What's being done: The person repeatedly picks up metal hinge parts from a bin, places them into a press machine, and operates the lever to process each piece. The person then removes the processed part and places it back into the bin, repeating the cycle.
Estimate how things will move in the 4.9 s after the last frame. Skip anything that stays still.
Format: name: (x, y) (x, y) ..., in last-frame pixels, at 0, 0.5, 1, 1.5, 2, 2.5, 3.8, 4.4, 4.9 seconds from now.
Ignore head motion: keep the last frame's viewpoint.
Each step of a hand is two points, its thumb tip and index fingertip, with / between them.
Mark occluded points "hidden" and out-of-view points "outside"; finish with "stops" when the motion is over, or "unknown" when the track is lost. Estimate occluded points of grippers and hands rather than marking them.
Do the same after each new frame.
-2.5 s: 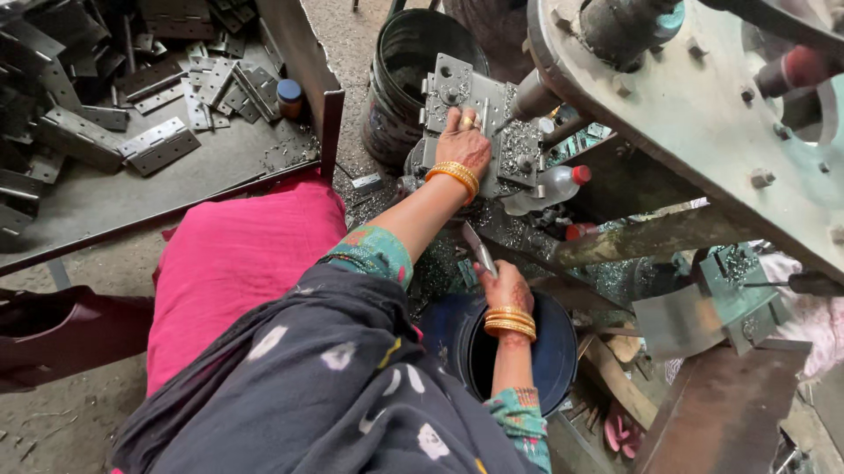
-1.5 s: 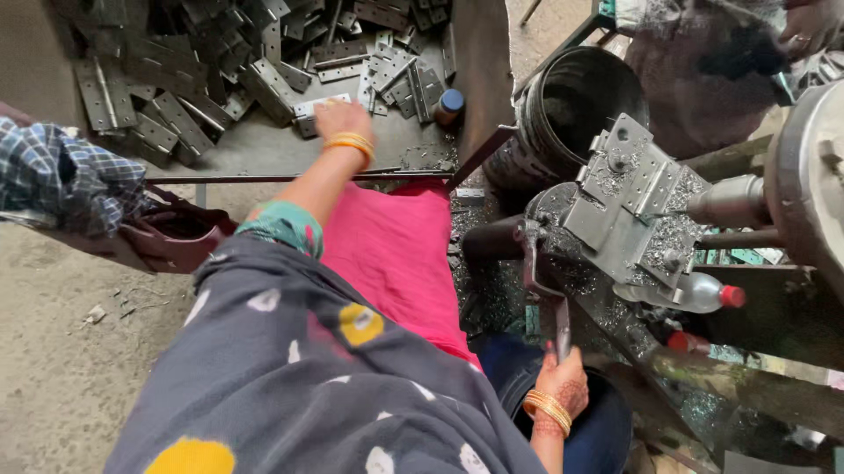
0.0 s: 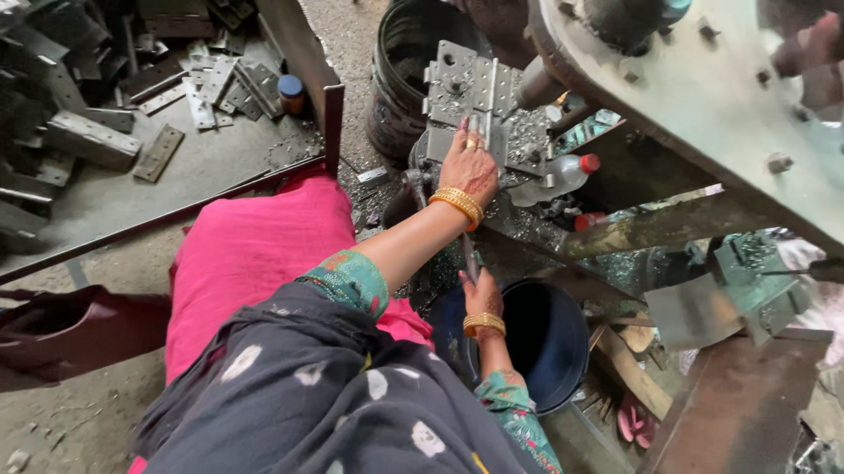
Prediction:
metal press lever handle: (468, 257) (473, 253) (478, 238) (479, 242) (484, 244) (470, 258) (468, 260) (481, 245) (502, 251)
steel hinge: (485, 137) (483, 123) (488, 89) (483, 171) (485, 168) (484, 136) (488, 124) (486, 99) (490, 105)
left hand: (483, 163)/(471, 158) (479, 148)/(472, 141) (478, 137)/(473, 125) (464, 196)/(473, 179) (475, 187)/(465, 181) (482, 162)/(468, 151) (487, 150)/(483, 129) (475, 137)/(470, 117) (324, 149)/(320, 151)
right hand: (463, 272)/(475, 275) (468, 269)/(480, 277) (470, 268)/(481, 271) (479, 268)/(498, 261) (475, 262)/(492, 262) (465, 260)/(482, 268) (464, 262)/(476, 275) (467, 266)/(481, 283) (522, 258)/(535, 249)

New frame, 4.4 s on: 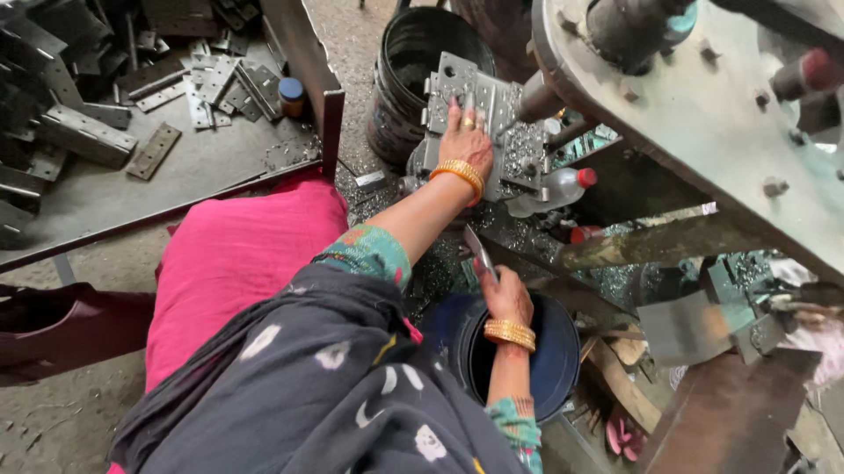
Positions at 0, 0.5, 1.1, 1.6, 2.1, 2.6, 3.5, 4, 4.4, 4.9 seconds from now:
metal press lever handle: (480, 253) (501, 260) (501, 260) (501, 260) (495, 254) (490, 249) (469, 260) (477, 266) (485, 258) (496, 261)
steel hinge: (491, 108) (494, 114) (494, 114) (494, 114) (494, 114) (494, 114) (498, 85) hidden hidden hidden
steel hinge: (153, 150) (153, 150) (182, 152) (397, 187) (477, 223) (495, 174) (492, 143) (495, 129) (508, 111) (501, 132)
left hand: (478, 146)/(474, 126) (328, 152)/(323, 154) (179, 158)/(169, 141) (406, 208)/(405, 173) (465, 193)/(461, 184) (482, 209)/(471, 205) (487, 165)/(484, 150) (480, 157)/(476, 147) (489, 147)/(485, 134) (523, 165)/(516, 161)
right hand: (466, 273)/(479, 290) (522, 268)/(535, 260) (508, 236)/(520, 239) (402, 231)/(418, 191) (485, 229)/(495, 207) (484, 263)/(501, 251) (469, 273)/(473, 296) (468, 278)/(477, 287) (479, 268)/(491, 268) (533, 244)/(534, 244)

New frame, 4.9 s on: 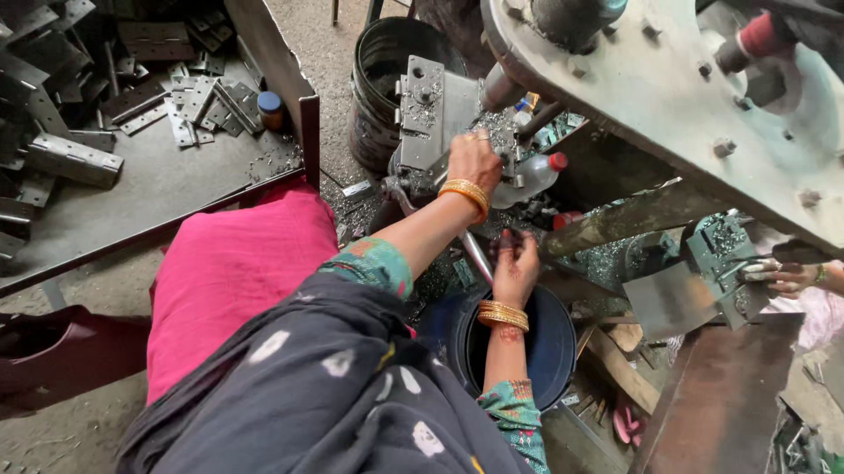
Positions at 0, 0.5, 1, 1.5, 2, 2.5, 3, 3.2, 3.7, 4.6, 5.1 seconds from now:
metal press lever handle: (477, 257) (477, 257) (458, 258) (463, 251) (449, 265) (455, 264) (466, 232) (466, 232) (466, 232) (469, 240) (457, 246)
steel hinge: (466, 130) (461, 150) (461, 150) (459, 136) (455, 121) (459, 107) (456, 108) (456, 108) (456, 108) (456, 108) (463, 84)
steel hinge: hidden hidden hidden hidden hidden hidden hidden hidden (249, 174) (457, 147) (460, 133)
left hand: (491, 161)/(485, 158) (461, 179)/(449, 180) (453, 176)/(444, 170) (456, 162)/(446, 154) (450, 150)/(447, 131) (440, 144)/(439, 125) (205, 93)/(197, 88) (237, 115)/(252, 92) (229, 178)/(232, 175) (456, 170)/(447, 172) (455, 164)/(449, 161)
right hand: (507, 235)/(509, 236) (489, 235)/(497, 240) (458, 265)/(466, 282) (451, 273)/(463, 286) (451, 268)/(466, 274) (441, 280)/(449, 292) (530, 218)/(539, 223) (517, 228)/(526, 235) (502, 226)/(509, 229) (469, 253)/(488, 249) (453, 270)/(466, 280)

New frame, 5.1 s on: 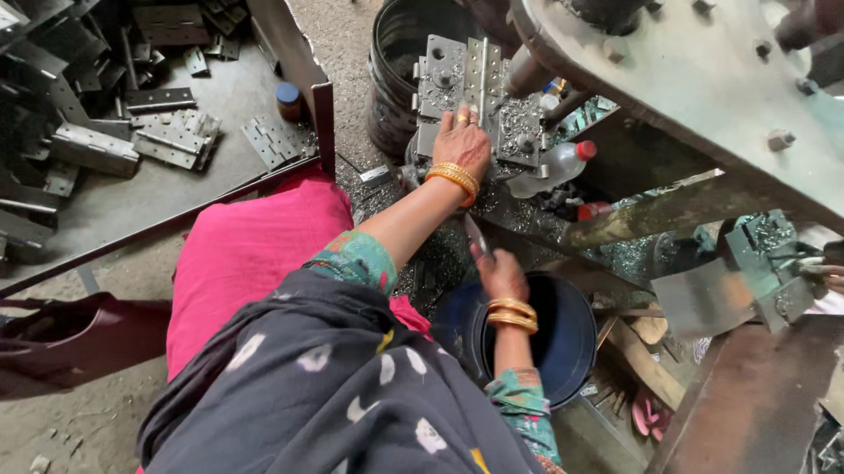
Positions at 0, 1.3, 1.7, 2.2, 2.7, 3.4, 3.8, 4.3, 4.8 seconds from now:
metal press lever handle: (476, 237) (479, 239) (493, 245) (485, 236) (489, 237) (489, 250) (499, 254) (511, 259) (489, 236)
steel hinge: (480, 118) (476, 161) (482, 158) (491, 160) (479, 158) (494, 177) (510, 193) (511, 198) (481, 159)
left hand: (475, 152)/(468, 148) (459, 187)/(466, 173) (536, 146)/(528, 140) (476, 162)/(480, 134) (476, 181)/(476, 165) (494, 187)/(497, 170) (505, 210)/(510, 195) (494, 196)/(494, 196) (474, 190)/(463, 190)
right hand: (471, 262)/(485, 272) (498, 223)/(513, 211) (493, 249)/(508, 248) (489, 251)/(506, 245) (484, 251)/(503, 251) (486, 249)/(507, 246) (501, 233)/(523, 205) (522, 228)/(520, 216) (479, 251)/(495, 232)

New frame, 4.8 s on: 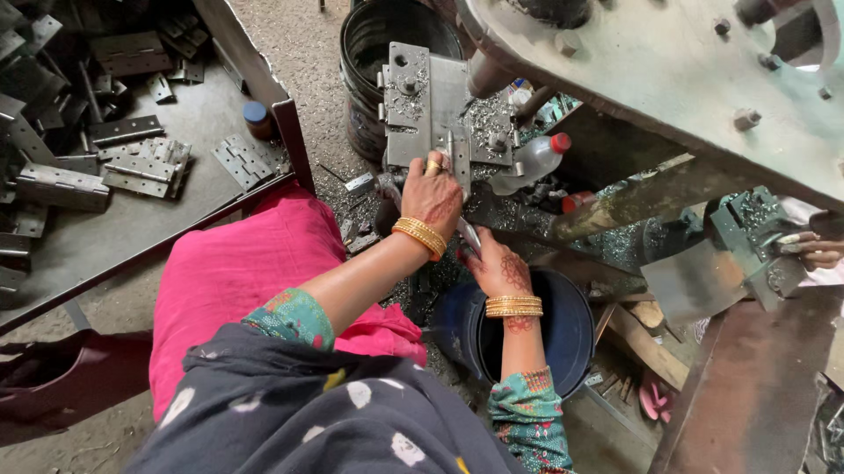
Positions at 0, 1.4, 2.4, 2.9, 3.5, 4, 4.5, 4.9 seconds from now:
metal press lever handle: (468, 236) (462, 244) (450, 251) (455, 248) (452, 236) stops
steel hinge: (452, 158) (452, 122) (442, 107) (452, 100) (444, 80) (450, 98) stops
steel hinge: (139, 176) (139, 176) (139, 176) (139, 176) (139, 176) (139, 176) (146, 174) (221, 166)
left hand: (448, 190)/(438, 191) (445, 161)/(434, 166) (441, 140)/(434, 144) (444, 135)/(437, 124) (444, 124)/(433, 120) (345, 171)/(343, 166) (185, 199)/(174, 184) (237, 178)/(238, 166)
right hand: (459, 251)/(474, 231) (457, 261)/(470, 273) (450, 262)/(466, 275) (448, 261)/(461, 270) (454, 264)/(464, 274) (508, 248)/(522, 238) (499, 214)/(515, 222) (488, 204)/(498, 206)

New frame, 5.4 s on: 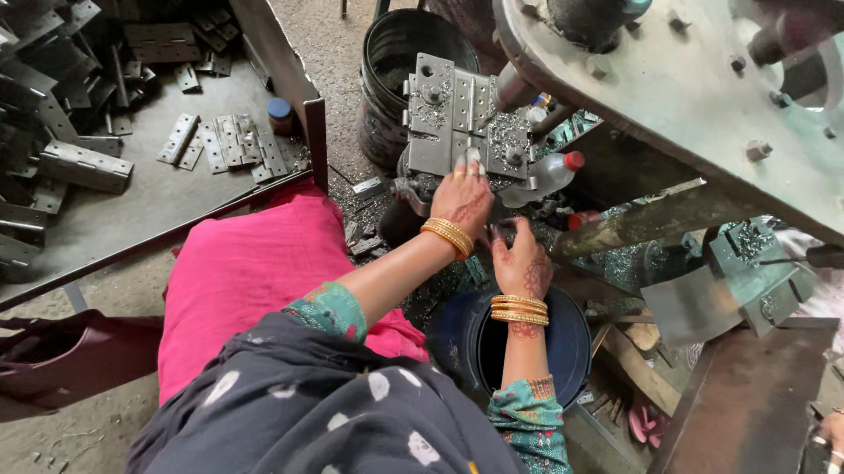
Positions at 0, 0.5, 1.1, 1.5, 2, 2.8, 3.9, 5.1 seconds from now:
metal press lever handle: (485, 240) (465, 257) (473, 253) (475, 254) (488, 252) (488, 252) (459, 259) (466, 270)
steel hinge: (472, 103) (480, 88) (472, 73) hidden hidden hidden hidden hidden
steel hinge: (472, 155) (476, 138) (471, 122) (476, 109) (471, 145) (499, 175) (466, 143) (480, 119)
left hand: (482, 191)/(472, 178) (469, 166)/(461, 157) (465, 150)/(457, 144) (465, 144)/(460, 133) (456, 180)/(456, 161) (481, 199)/(486, 190) (465, 163)/(456, 148) (467, 165)/(451, 133)
right hand: (491, 231)/(506, 225) (458, 271)/(468, 281) (464, 271)/(474, 283) (462, 274)/(472, 286) (505, 243)/(521, 231) (525, 235)/(523, 232) (460, 272)/(470, 285) (454, 285)/(471, 284)

